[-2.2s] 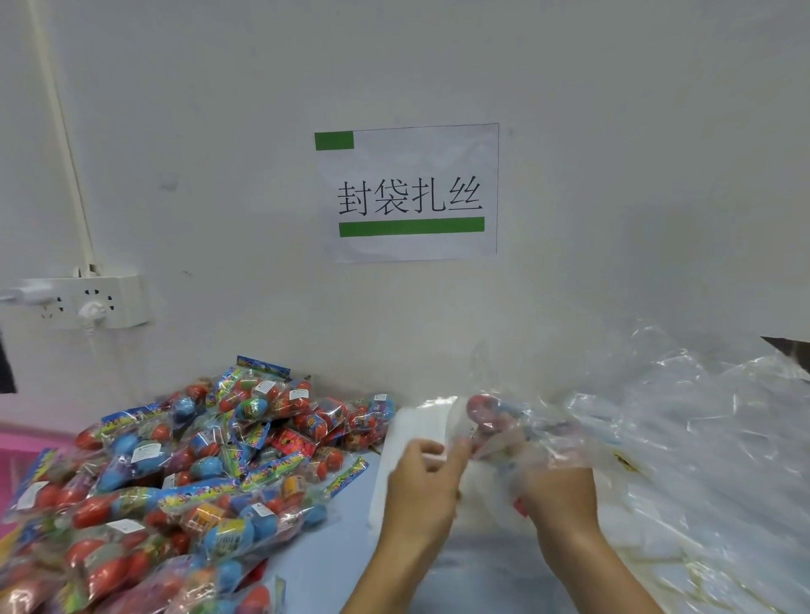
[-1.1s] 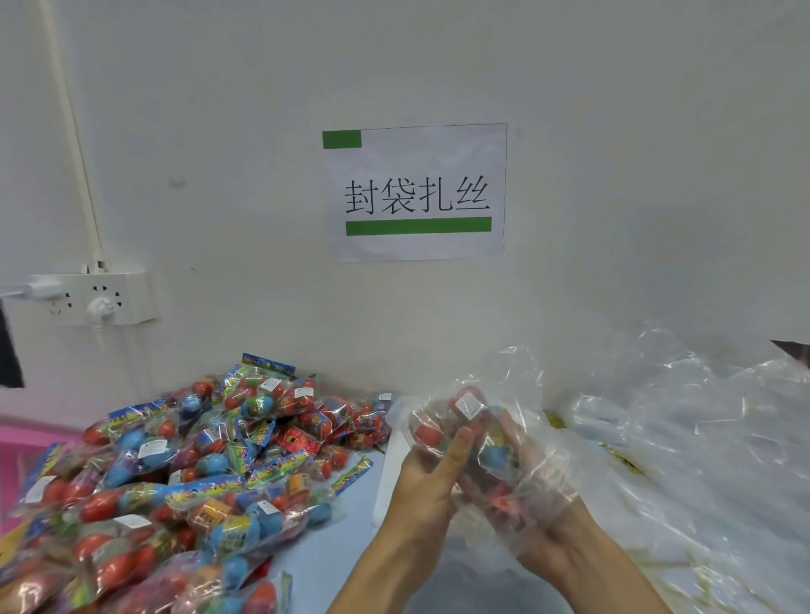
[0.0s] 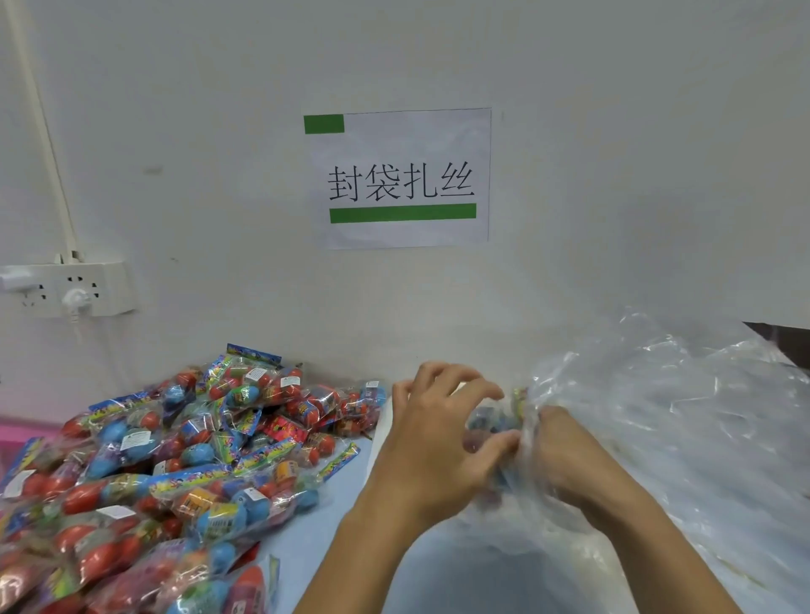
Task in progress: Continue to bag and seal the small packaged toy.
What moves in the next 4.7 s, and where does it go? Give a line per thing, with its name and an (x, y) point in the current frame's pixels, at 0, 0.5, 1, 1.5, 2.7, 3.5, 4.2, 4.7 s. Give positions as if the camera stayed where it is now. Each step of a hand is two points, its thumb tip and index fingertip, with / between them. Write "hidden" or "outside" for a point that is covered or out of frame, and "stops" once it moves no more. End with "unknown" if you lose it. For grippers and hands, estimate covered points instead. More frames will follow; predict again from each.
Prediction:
clear plastic bag with red bow print: (513, 462) (502, 467) (458, 460) (446, 460) (440, 448) (453, 455) (449, 472) (449, 462)
bunch of red and blue toy egg packets: (494, 449) (497, 499) (446, 495) (440, 499) (433, 489) (442, 501) (446, 509) (445, 512)
left hand: (516, 428)/(506, 400) (457, 404)/(461, 418) (399, 386)/(405, 406) (404, 393)/(409, 402) (398, 392)/(400, 372) (385, 367)/(390, 377) (377, 430)/(371, 432) (359, 358)/(367, 367)
right hand: (482, 429)/(491, 459) (482, 463)/(530, 478) (538, 360)/(513, 357) (482, 467)/(482, 473) (493, 411)/(490, 437) (526, 362)/(518, 373) (497, 374)/(490, 383) (543, 362)/(534, 374)

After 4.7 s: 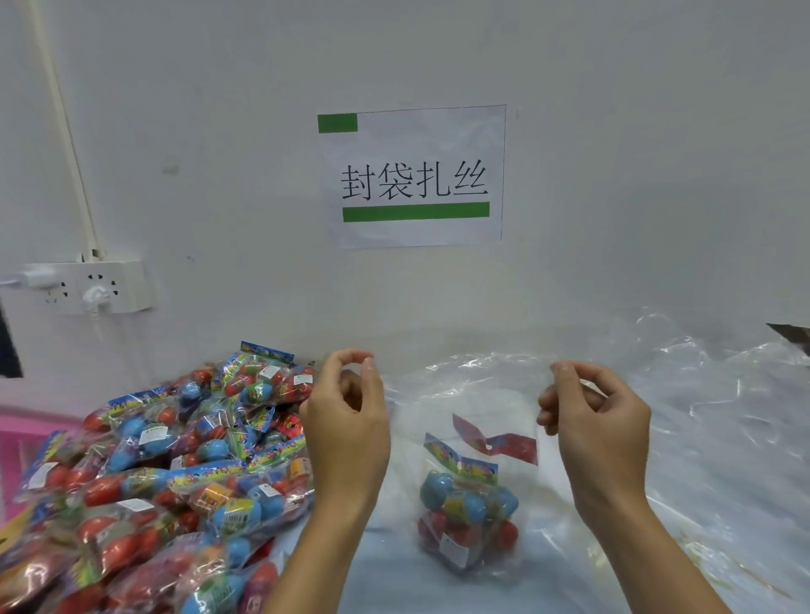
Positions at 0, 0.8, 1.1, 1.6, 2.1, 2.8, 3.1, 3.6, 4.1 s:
toy egg packet with blue header: (229, 505) (229, 505) (229, 505) (229, 505) (229, 505) (229, 505) (229, 505) (237, 501) (320, 392)
left hand: (374, 356)/(381, 366) (371, 376)/(405, 393) (410, 383)/(396, 393) (374, 376)/(380, 368) (375, 360)/(375, 367) (401, 472)/(362, 448) (422, 474)/(414, 461) (325, 490)/(309, 451) (317, 398)/(325, 381)
right hand: (559, 362)/(551, 374) (560, 366)/(549, 382) (545, 366)/(534, 380) (566, 366)/(553, 372) (574, 367)/(558, 370) (560, 399)/(547, 398) (480, 473)/(449, 488) (412, 525)/(382, 546) (421, 463)/(400, 473)

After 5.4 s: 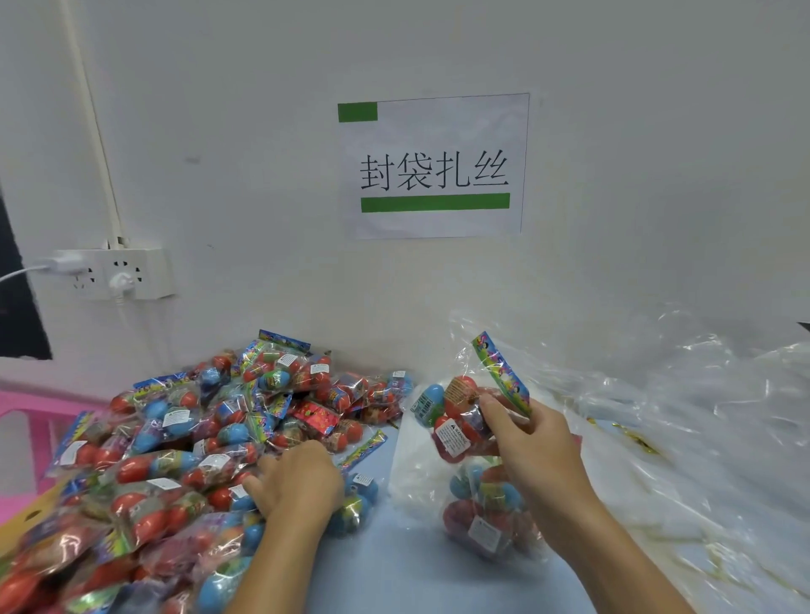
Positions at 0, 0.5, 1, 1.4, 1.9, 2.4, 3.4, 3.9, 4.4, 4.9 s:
clear plastic bag with red bow print: (500, 462) (500, 462) (500, 462) (500, 462) (500, 462) (500, 462) (500, 462) (500, 462) (500, 462) (473, 467)
bunch of red and blue toy egg packets: (490, 506) (490, 506) (490, 506) (490, 506) (490, 506) (490, 506) (490, 506) (490, 506) (490, 506) (453, 505)
toy egg packet with blue header: (466, 411) (489, 402) (481, 403) (483, 416) (472, 412) (487, 414) (476, 413) (476, 425) (586, 392) (619, 380)
toy egg packet with blue header: (335, 500) (387, 391) (455, 403) (447, 403) (431, 399) (451, 397) (438, 400) (439, 400) (560, 364) (594, 352)
left hand: (318, 476)/(317, 468) (374, 371)/(374, 389) (477, 368)/(486, 392) (451, 371)/(451, 367) (437, 375)/(437, 389) (468, 372)/(471, 386) (421, 362)/(435, 408) (429, 367)/(438, 406) (445, 454)/(429, 419) (390, 483)/(405, 451)
right hand: (481, 390)/(472, 404) (488, 398)/(496, 414) (480, 369)/(438, 392) (498, 393)/(466, 394) (485, 377)/(461, 387) (475, 378)/(469, 394) (455, 386)/(450, 410) (457, 387)/(445, 397) (595, 348)/(569, 360) (640, 337)/(609, 345)

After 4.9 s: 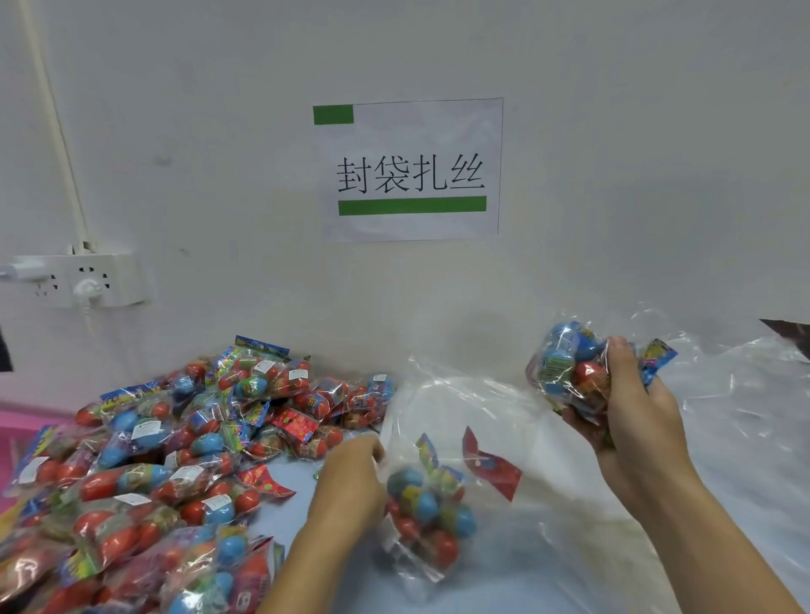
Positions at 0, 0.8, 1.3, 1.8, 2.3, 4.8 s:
clear plastic bag with red bow print: (445, 471) (469, 492) (460, 482) (460, 489) (459, 503) (484, 489)
bunch of red and blue toy egg packets: (427, 510) (428, 548) (428, 535) (426, 540) (421, 546) (449, 549)
toy egg packet with blue header: (589, 380) (583, 382) (545, 398) (518, 439) (509, 418) (502, 450)
toy egg packet with blue header: (566, 352) (560, 356) (503, 375) (487, 430) (478, 402) hidden
left hand: (370, 489)/(384, 456) (444, 460)/(488, 423) (462, 402)/(452, 426) (444, 428)/(477, 380) (484, 402)/(473, 362) (487, 392)/(507, 422)
right hand: (611, 337)/(583, 345) (605, 338)/(583, 348) (548, 346)/(501, 364) (493, 393)/(503, 419) (502, 373)/(486, 404) (472, 449)/(455, 445)

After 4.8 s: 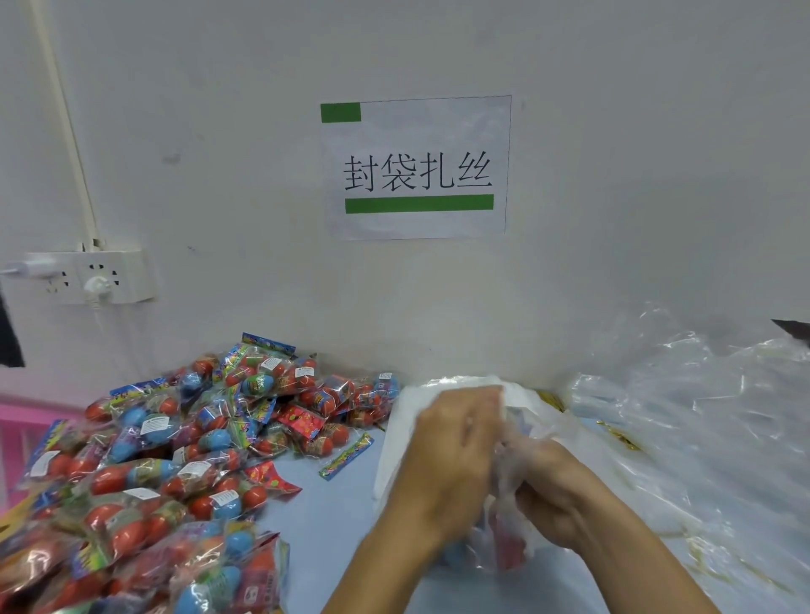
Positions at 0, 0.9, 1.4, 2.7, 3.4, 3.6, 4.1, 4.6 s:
clear plastic bag with red bow print: (491, 487) (491, 482) (497, 482) (406, 461) (437, 462) (444, 454) (461, 447) (454, 466)
bunch of red and blue toy egg packets: (456, 547) (456, 540) (460, 540) (406, 538) (455, 526) (460, 515) (467, 501) (456, 522)
toy egg packet with blue header: (509, 449) (500, 456) (505, 463) (419, 487) (457, 481) (477, 480) (490, 466) (486, 488)
toy egg packet with blue header: hidden (478, 456) hidden (397, 481) (420, 483) (428, 476) (442, 465) (428, 489)
left hand: (495, 390)/(515, 421) (497, 425)/(506, 398) (494, 405)/(510, 413) (341, 382)/(353, 436) (405, 446)/(422, 441) (407, 452)/(427, 449) (397, 434)/(407, 453) (397, 344)/(401, 370)
right hand: (479, 447)/(462, 443) (475, 435)/(471, 443) (475, 419)/(476, 444) (463, 460)/(459, 475) (483, 527)/(501, 537) (504, 460)/(503, 483) (523, 451)/(520, 473) (533, 358)/(512, 344)

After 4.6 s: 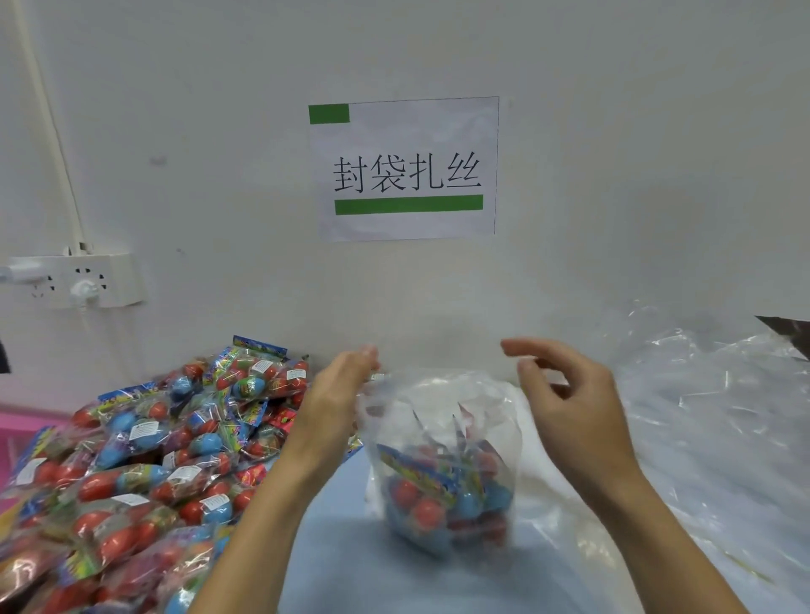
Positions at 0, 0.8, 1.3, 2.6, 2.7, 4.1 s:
clear plastic bag with red bow print: (443, 466) (432, 479) (438, 480) (437, 487) (440, 487) (454, 484)
bunch of red and blue toy egg packets: (445, 522) (437, 523) (432, 524) (429, 539) (431, 538) (466, 541)
toy egg packet with blue header: (475, 487) (463, 486) (456, 485) (453, 503) (456, 503) (471, 484)
toy egg packet with blue header: (418, 490) (415, 492) (413, 493) (410, 505) (412, 501) (412, 492)
left hand: (385, 345)/(390, 371) (417, 391)/(418, 421) (395, 393)/(415, 413) (406, 355)/(419, 395) (386, 381)/(398, 393) (433, 530)/(442, 458)
right hand: (520, 357)/(499, 344) (409, 415)/(449, 493) (451, 395)/(430, 441) (448, 441)/(433, 464) (443, 456)/(427, 447) (502, 457)/(510, 461)

